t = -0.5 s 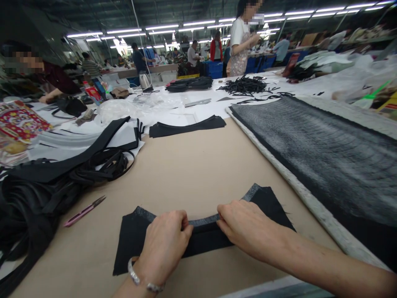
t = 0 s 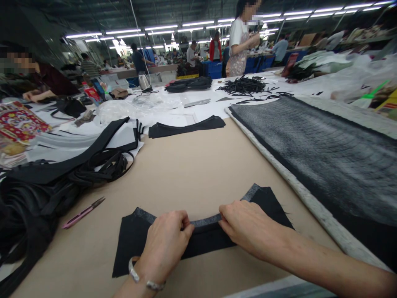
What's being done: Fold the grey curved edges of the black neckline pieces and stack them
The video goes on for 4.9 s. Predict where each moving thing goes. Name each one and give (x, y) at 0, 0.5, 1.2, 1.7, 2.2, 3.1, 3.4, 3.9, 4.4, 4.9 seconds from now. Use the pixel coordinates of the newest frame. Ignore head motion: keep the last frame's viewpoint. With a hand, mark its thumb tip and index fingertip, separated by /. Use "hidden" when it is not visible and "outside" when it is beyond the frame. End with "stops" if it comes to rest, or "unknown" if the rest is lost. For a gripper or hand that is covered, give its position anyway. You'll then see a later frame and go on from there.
black neckline piece with grey curved edge: (206, 239) (209, 237) (208, 237) (208, 237) (209, 236) (219, 232) (218, 231) (224, 231) (231, 229) (226, 229)
narrow black strip: (207, 228) (210, 226) (210, 226) (210, 226) (210, 228) (217, 225) (218, 225) (224, 222) (229, 220) (229, 221)
left hand: (188, 225)/(188, 233) (194, 226)/(192, 233) (195, 223)/(192, 232) (194, 224)/(193, 233) (192, 224)/(192, 229) (203, 235)/(225, 222) (205, 235)/(227, 221) (215, 230)/(235, 218) unknown
right hand: (226, 218)/(230, 227) (230, 216)/(233, 225) (231, 216)/(234, 225) (231, 215)/(233, 223) (230, 218)/(231, 220) (252, 210)/(252, 209) (253, 209)/(252, 208) (251, 206)/(251, 194) (263, 196)/(252, 187) (258, 196)/(259, 189)

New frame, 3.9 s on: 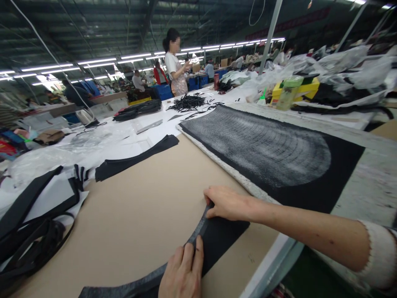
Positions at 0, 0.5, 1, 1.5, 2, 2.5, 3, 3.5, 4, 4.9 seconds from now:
black neckline piece with grey curved edge: (186, 263) (195, 255) (189, 259) (179, 273) (162, 296) (167, 289) (172, 284) (175, 281) (178, 280) (177, 274)
narrow black strip: (189, 248) (196, 242) (194, 244) (172, 268) (154, 286) (160, 280) (166, 276) (169, 272) (176, 266) (175, 263)
right hand: (209, 217)/(208, 204) (217, 201)/(208, 196) (214, 203)/(213, 196) (215, 201)/(213, 204) (174, 272)/(165, 289) (177, 280)/(158, 296) (181, 278)/(153, 291) (187, 277)/(156, 289) outside outside

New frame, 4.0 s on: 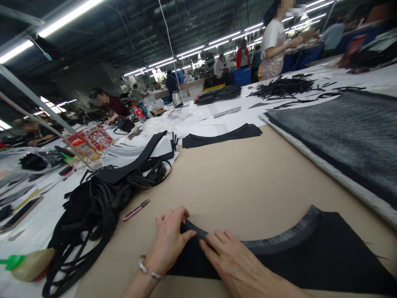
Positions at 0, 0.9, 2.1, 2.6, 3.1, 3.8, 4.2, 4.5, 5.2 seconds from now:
black neckline piece with grey curved edge: (257, 265) (256, 259) (256, 263) (251, 262) (251, 263) (248, 264) (249, 263) (248, 262) (245, 261)
narrow black strip: (256, 252) (254, 248) (254, 249) (249, 251) (249, 251) (246, 251) stops
left hand: (191, 229)/(189, 220) (179, 219)/(180, 212) (173, 223)/(182, 219) (176, 224)/(183, 220) (176, 218)/(185, 224) (168, 224)/(186, 218) (165, 235)/(185, 221) (166, 240)/(184, 223) (161, 247)/(177, 228)
right hand: (215, 258)/(199, 243) (208, 252)/(200, 241) (199, 249)/(186, 234) (188, 229)/(185, 220) (193, 228)/(184, 228) (191, 239)/(183, 227) (192, 241)/(183, 229) (190, 234)/(180, 228) (184, 231)/(175, 225)

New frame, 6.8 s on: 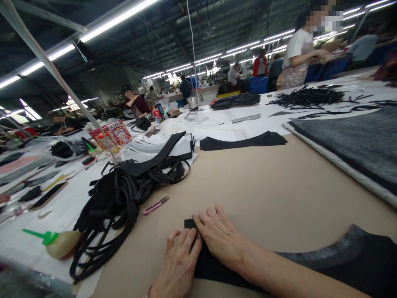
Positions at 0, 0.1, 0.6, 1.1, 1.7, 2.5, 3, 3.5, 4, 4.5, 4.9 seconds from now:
black neckline piece with grey curved edge: (287, 276) (287, 277) (291, 279) (289, 280) (288, 280) (291, 282) (291, 282) (290, 284) (294, 285) (301, 289) (306, 289)
narrow black strip: (290, 264) (295, 264) (308, 267) (313, 270) (310, 270) (327, 270) (340, 270) (342, 267) (352, 267) (372, 264) (383, 263)
left hand: (188, 248)/(204, 235) (187, 248)/(204, 234) (203, 235)/(212, 225) (216, 241)/(228, 242) (222, 240)/(235, 248) (219, 252)/(243, 244) (220, 254)/(244, 247) (229, 268)/(255, 255) (254, 281)/(273, 257) (255, 284)/(280, 264) (276, 288)/(296, 267)
right hand: (203, 229)/(192, 218) (207, 228)/(194, 216) (229, 248)/(220, 235) (245, 250)/(236, 248) (247, 250)/(238, 250) (265, 260)/(254, 264) (276, 263)/(268, 273) (283, 270)/(272, 274) (286, 271)/(277, 272) (308, 277)/(303, 283) (322, 281)/(320, 291)

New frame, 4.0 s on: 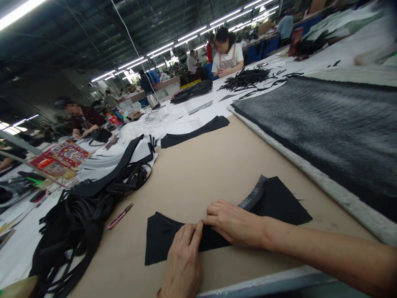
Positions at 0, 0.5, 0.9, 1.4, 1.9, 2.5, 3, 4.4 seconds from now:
black neckline piece with grey curved edge: (218, 234) (222, 235) (224, 233) (215, 240) (218, 243) (217, 242) (217, 243) (220, 244)
narrow black strip: (251, 206) (260, 200) (264, 196) hidden hidden hidden hidden hidden
left hand: (194, 244)/(206, 220) (195, 245)/(212, 223) (207, 242)/(220, 221) (198, 247)/(209, 229) (215, 236)/(228, 227) (214, 244)/(226, 226) (214, 249)/(227, 226) (233, 244)/(238, 226)
right hand: (212, 227)/(209, 230) (225, 225)/(223, 230) (231, 224)/(232, 231) (230, 240)/(225, 229) (234, 228)/(228, 230) (239, 227)/(236, 234) (245, 226)/(244, 234) (258, 244)/(253, 232)

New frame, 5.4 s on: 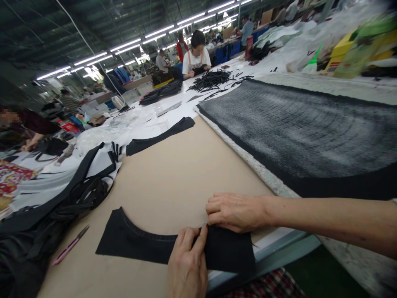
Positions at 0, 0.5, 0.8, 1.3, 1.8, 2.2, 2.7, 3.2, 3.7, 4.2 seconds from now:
left hand: (198, 246)/(208, 224) (199, 245)/(210, 227) (202, 244)/(215, 222) (204, 242)/(216, 221) (205, 241)/(220, 218) (209, 237)/(224, 214) (210, 237)/(227, 212) (211, 237)/(226, 212) (218, 238)/(230, 219) (220, 238)/(231, 218)
right hand: (216, 226)/(218, 229) (224, 222)/(224, 226) (226, 224)/(225, 225) (231, 218)/(229, 220) (235, 218)/(230, 220) (238, 214)/(232, 217) (247, 209)/(233, 211) (242, 207)/(231, 203) (237, 211)/(236, 212) (235, 205)/(232, 208)

